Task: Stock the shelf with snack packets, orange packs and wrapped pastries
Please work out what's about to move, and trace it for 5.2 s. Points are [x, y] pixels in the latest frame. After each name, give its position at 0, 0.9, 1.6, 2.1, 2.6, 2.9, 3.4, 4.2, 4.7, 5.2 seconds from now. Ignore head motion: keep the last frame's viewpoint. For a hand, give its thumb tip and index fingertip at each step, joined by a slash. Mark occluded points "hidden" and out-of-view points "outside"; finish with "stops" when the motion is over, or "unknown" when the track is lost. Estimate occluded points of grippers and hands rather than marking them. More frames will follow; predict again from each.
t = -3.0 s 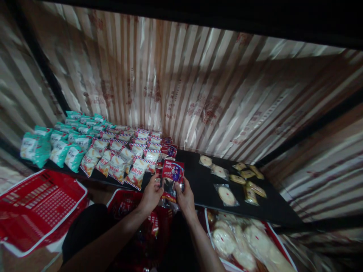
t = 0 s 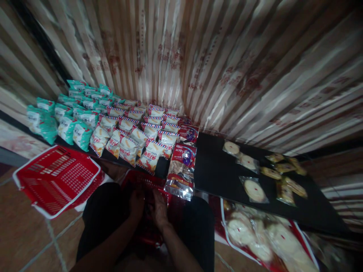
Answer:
red and silver snack packet: [149, 202] [147, 206] [178, 195] [189, 165] [185, 165] stops
right hand: [153, 207]/[152, 191] [150, 214]/[146, 215] [183, 198]/[180, 189] [202, 170]/[208, 158] [196, 168]/[193, 162] [194, 169]/[193, 162] [195, 169]/[195, 162] [153, 220]/[148, 210] [156, 218]/[151, 219] [155, 223]/[150, 221]

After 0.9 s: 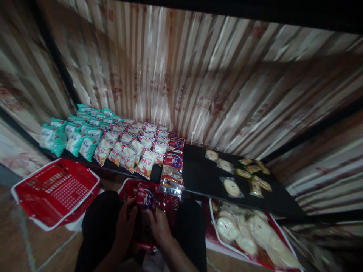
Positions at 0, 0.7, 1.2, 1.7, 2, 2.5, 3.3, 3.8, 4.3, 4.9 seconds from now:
red and silver snack packet: [145, 204] [169, 188] [177, 165] [175, 168] stops
left hand: [135, 208]/[133, 201] [161, 192]/[155, 180] [171, 167]/[171, 158] [169, 169]/[170, 165] [169, 170]/[170, 165] [168, 168]/[169, 163] [142, 214]/[143, 212] [144, 214]/[145, 211] [145, 203]/[145, 206] [145, 201]/[148, 204]
right hand: [148, 209]/[144, 212] [173, 187]/[171, 184] [186, 167]/[190, 160] [183, 169]/[181, 165] [181, 169]/[181, 166] [182, 169]/[182, 165] [149, 225]/[145, 217] [152, 225]/[147, 228] [151, 230]/[147, 230] [149, 215]/[148, 202]

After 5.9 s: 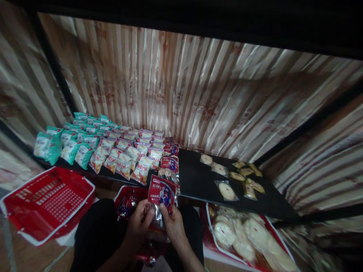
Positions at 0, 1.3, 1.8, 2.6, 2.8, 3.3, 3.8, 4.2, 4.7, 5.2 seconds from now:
red and silver snack packet: [161, 201] [172, 165] stops
red and silver snack packet: hidden hidden hidden hidden hidden hidden [143, 215] [143, 215] [144, 210] [151, 211]
left hand: [153, 209]/[152, 203] [168, 168]/[169, 164] [168, 167]/[167, 165] [163, 171]/[164, 165] [147, 184]/[150, 179] [139, 219]/[142, 221] [146, 217]/[143, 221] [136, 220]/[140, 220] [140, 207]/[140, 214] [139, 207]/[142, 201]
right hand: [162, 204]/[158, 203] [178, 166]/[177, 162] [176, 165]/[175, 162] [181, 169]/[181, 165] [188, 186]/[188, 181] [145, 228]/[140, 223] [148, 239]/[141, 228] [150, 231]/[144, 218] [144, 225]/[146, 209] [151, 221]/[149, 217]

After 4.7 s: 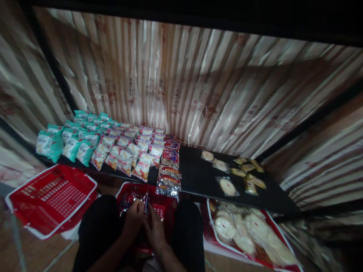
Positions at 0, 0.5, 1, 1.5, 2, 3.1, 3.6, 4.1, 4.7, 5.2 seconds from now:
red and silver snack packet: [146, 206] [153, 203] [160, 202] [172, 191] [188, 157] [173, 139] stops
left hand: [142, 203]/[142, 210] [140, 202]/[143, 197] [149, 217]/[149, 210] [163, 191]/[161, 183] [183, 166]/[184, 158] [177, 141]/[178, 141] [175, 144]/[175, 145] [174, 145]/[176, 145] [176, 146]/[177, 146] [179, 178]/[183, 173]
right hand: [145, 220]/[148, 204] [153, 216]/[150, 212] [163, 219]/[160, 207] [179, 198]/[185, 184] [194, 158]/[200, 154] [180, 139]/[177, 137] [178, 140]/[177, 140] [175, 140]/[176, 140] [180, 143]/[178, 140] [184, 170]/[178, 162]

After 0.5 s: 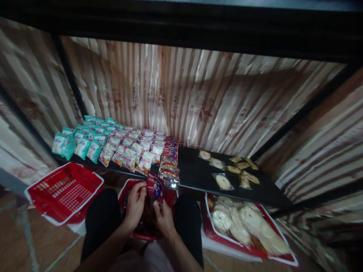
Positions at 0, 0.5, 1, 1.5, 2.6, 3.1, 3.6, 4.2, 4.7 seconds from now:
red and silver snack packet: [154, 193] [161, 192] [171, 182] [186, 154] [173, 140] stops
left hand: [144, 188]/[146, 186] [152, 201]/[152, 196] [163, 180]/[162, 174] [181, 161]/[181, 155] [175, 141]/[177, 141] [174, 144]/[174, 145] [173, 145]/[175, 145] [175, 145]/[176, 146] [177, 170]/[180, 166]
right hand: [155, 202]/[152, 200] [163, 200]/[161, 194] [176, 184]/[183, 176] [190, 153]/[196, 151] [178, 139]/[176, 138] [177, 141]/[176, 141] [174, 141]/[175, 141] [178, 143]/[177, 141] [181, 163]/[176, 157]

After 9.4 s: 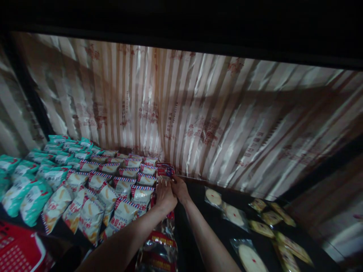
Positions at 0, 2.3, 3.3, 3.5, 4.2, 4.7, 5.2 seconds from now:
red and silver snack packet: hidden outside outside outside outside outside [169, 222]
right hand: [171, 180]/[168, 177] outside outside outside outside outside [180, 233]/[185, 215]

